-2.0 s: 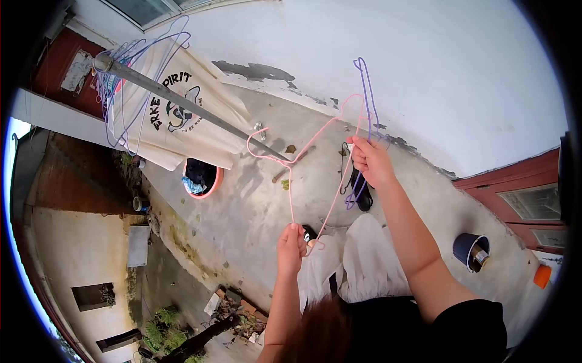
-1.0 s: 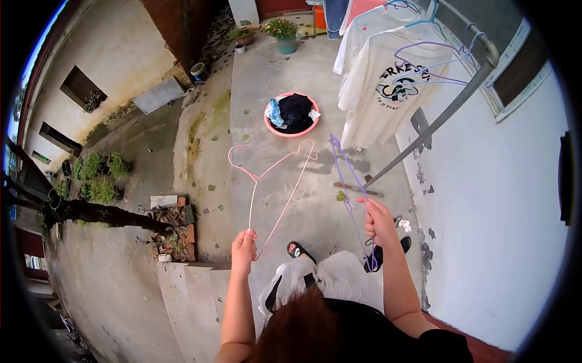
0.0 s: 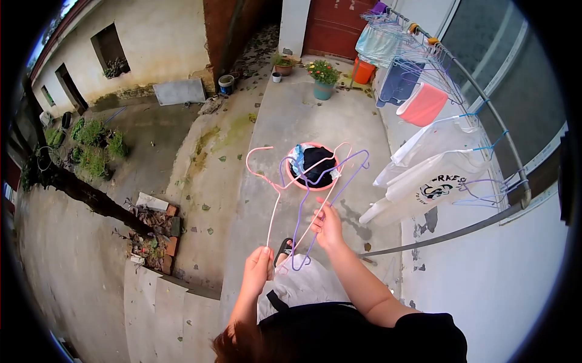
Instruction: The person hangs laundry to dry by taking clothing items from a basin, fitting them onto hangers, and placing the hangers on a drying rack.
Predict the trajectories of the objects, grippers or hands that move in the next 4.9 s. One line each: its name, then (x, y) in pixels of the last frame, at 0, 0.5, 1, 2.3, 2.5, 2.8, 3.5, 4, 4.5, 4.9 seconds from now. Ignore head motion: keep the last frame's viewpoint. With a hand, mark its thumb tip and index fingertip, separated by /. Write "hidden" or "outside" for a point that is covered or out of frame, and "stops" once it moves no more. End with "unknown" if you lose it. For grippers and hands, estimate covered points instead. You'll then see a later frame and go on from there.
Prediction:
pink clothes hanger: (298, 200) (295, 134) (306, 99) (381, 74) (407, 76) (451, 81) (439, 85) stops
purple clothes hanger: (323, 200) (295, 115) (294, 107) (381, 86) (413, 91) (456, 95) (447, 92) (440, 92) stops
black garment: (317, 163) (317, 163) (317, 163) (317, 163) (317, 163) (317, 163) (317, 163) (317, 163) (317, 163) (320, 150)
left hand: (264, 248)/(270, 259) (259, 164)/(260, 173) (270, 113)/(272, 119) (345, 85)/(350, 91) (341, 80)/(345, 86) (332, 78)/(334, 84) (319, 88)/(316, 93) (319, 113)/(319, 113) (286, 150)/(286, 152) (282, 140)/(283, 143)
right hand: (325, 202)/(319, 199) (310, 129)/(303, 123) (307, 119)/(301, 116) (384, 88)/(381, 88) (422, 83)/(418, 84) (464, 80)/(461, 78) (435, 99)/(445, 103) (344, 130)/(343, 130) (316, 165)/(317, 167) (323, 153)/(326, 153)

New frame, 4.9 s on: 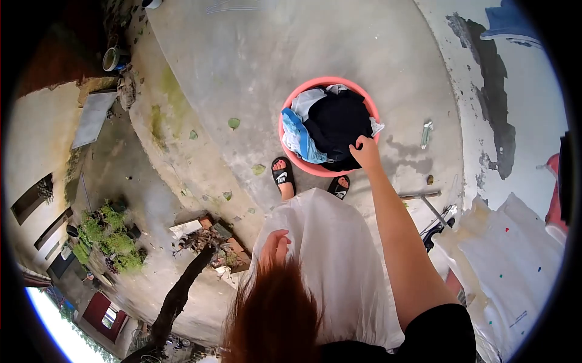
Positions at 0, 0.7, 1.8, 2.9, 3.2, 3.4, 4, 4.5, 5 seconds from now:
black garment: (338, 123) (391, 176) (493, 321) hidden hidden hidden (432, 308) (412, 315) (451, 302)
right hand: (354, 145)/(360, 146) (437, 217)/(449, 226) unknown

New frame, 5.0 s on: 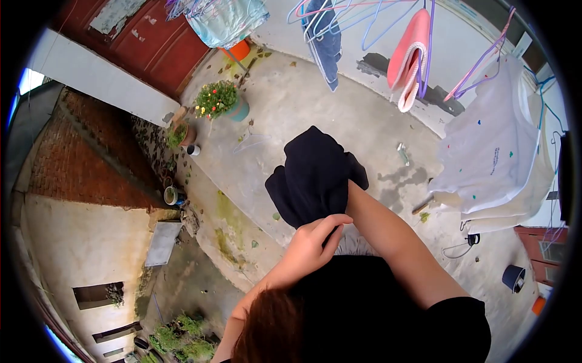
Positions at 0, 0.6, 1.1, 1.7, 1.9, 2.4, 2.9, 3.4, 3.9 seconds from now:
black garment: (314, 177) (301, 183) (319, 194) (284, 194) (276, 195) (275, 195) (283, 161) (289, 166) (273, 189)
left hand: (340, 230)/(347, 220) (232, 172)/(232, 163) (304, 188)/(305, 174) (245, 195)/(241, 165) (242, 194)/(231, 159) (259, 197)/(250, 163) (202, 173)/(199, 163) (226, 154)/(230, 147) (265, 166)/(268, 145)
right hand: (298, 171)/(294, 161) (337, 221)/(325, 195) (319, 178)/(313, 174) (315, 211)/(311, 199) (331, 211)/(327, 202) (308, 205)/(309, 191) (354, 111)/(335, 102) (352, 137)/(348, 131) (291, 177)/(294, 150)

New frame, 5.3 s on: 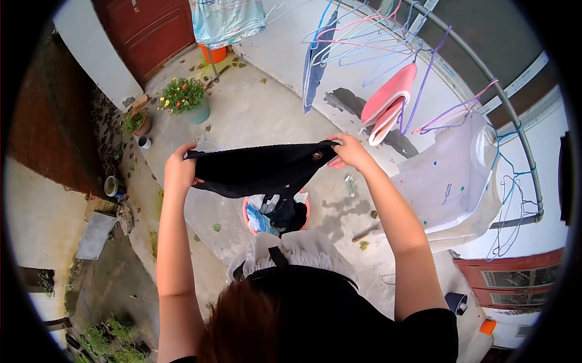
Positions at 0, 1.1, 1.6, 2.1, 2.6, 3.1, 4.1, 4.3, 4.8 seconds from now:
black garment: (259, 169) (307, 196) (285, 196) (259, 214) (267, 198) (246, 176) (267, 188) (249, 201) (248, 188)
light blue clothes hanger: hidden (415, 64) (415, 64) (417, 55) (442, 76) (330, 205) (301, 169) (306, 175) (245, 171)
left hand: (191, 159)/(196, 145) (263, 174)/(260, 162) (260, 187)/(259, 169) (226, 203)/(231, 182) (231, 183)/(232, 161) (227, 138)/(222, 127) (247, 148)/(228, 147) (242, 151)/(225, 152) (182, 169)/(170, 175)
right hand: (333, 149)/(327, 143) (362, 211)/(356, 206) (366, 70)/(399, 79) (392, 61)/(384, 65) (414, 94)/(405, 94) (372, 270)/(346, 247) (323, 209)/(300, 192) (295, 213)/(279, 197) (321, 182)/(329, 180)

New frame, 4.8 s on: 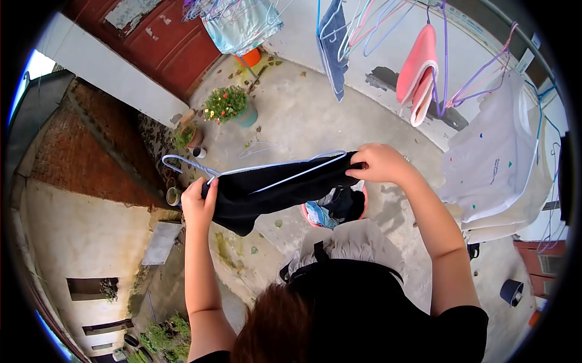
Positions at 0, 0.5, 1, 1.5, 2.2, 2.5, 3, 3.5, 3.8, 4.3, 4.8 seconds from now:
black garment: (277, 189) (298, 196) (297, 197) (299, 197) (284, 200) (273, 208) (268, 209) (290, 136) (282, 78) (272, 15) (284, 26)
light blue clothes hanger: (264, 176) (279, 183) (279, 185) (282, 183) (254, 187) (248, 200) (256, 198) (284, 106) (283, 49) outside outside
left hand: (215, 180)/(206, 186) (252, 187)/(240, 191) (259, 189)/(245, 193) (238, 194)/(225, 198) (215, 198)/(205, 204) (205, 205)/(198, 210) (226, 184)/(213, 183) (257, 136)/(253, 120) (255, 117)/(257, 113) (229, 100)/(233, 101) (245, 109)/(247, 112)
right hand: (353, 174)/(362, 170) (331, 181)/(331, 166) (321, 173)/(335, 171) (337, 159)/(350, 158) (344, 172)/(344, 162) (338, 188)/(336, 176) (298, 221)/(292, 227) (303, 137)/(296, 141) (281, 64)/(276, 69) outside (278, 46)/(286, 34)

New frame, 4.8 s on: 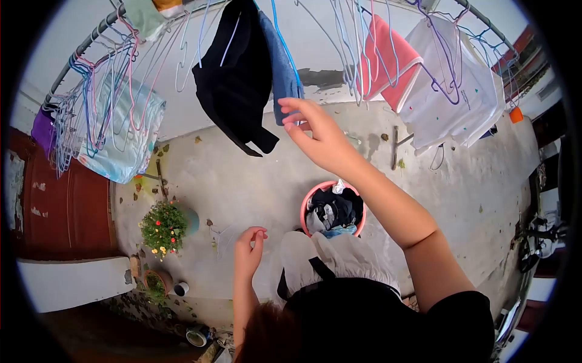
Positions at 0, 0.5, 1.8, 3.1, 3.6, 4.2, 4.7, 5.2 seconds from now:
dark denim jeans: (329, 211) (329, 211) (330, 209) (343, 208) (364, 206) (386, 209) (413, 210) (423, 199)
left hand: (261, 232)/(264, 232) (335, 229)/(334, 229) (299, 232)/(298, 234) (342, 242)/(342, 234) (316, 248)/(319, 244) (328, 225)/(335, 228) (337, 211)/(340, 204) (344, 146)/(337, 147)
right hand: (289, 126)/(284, 101) (394, 227)/(390, 225) (331, 214)/(338, 209) (338, 228)/(341, 227) (371, 227)/(370, 226) (444, 207)/(435, 193) (485, 187)/(477, 166) (500, 183)/(506, 185)

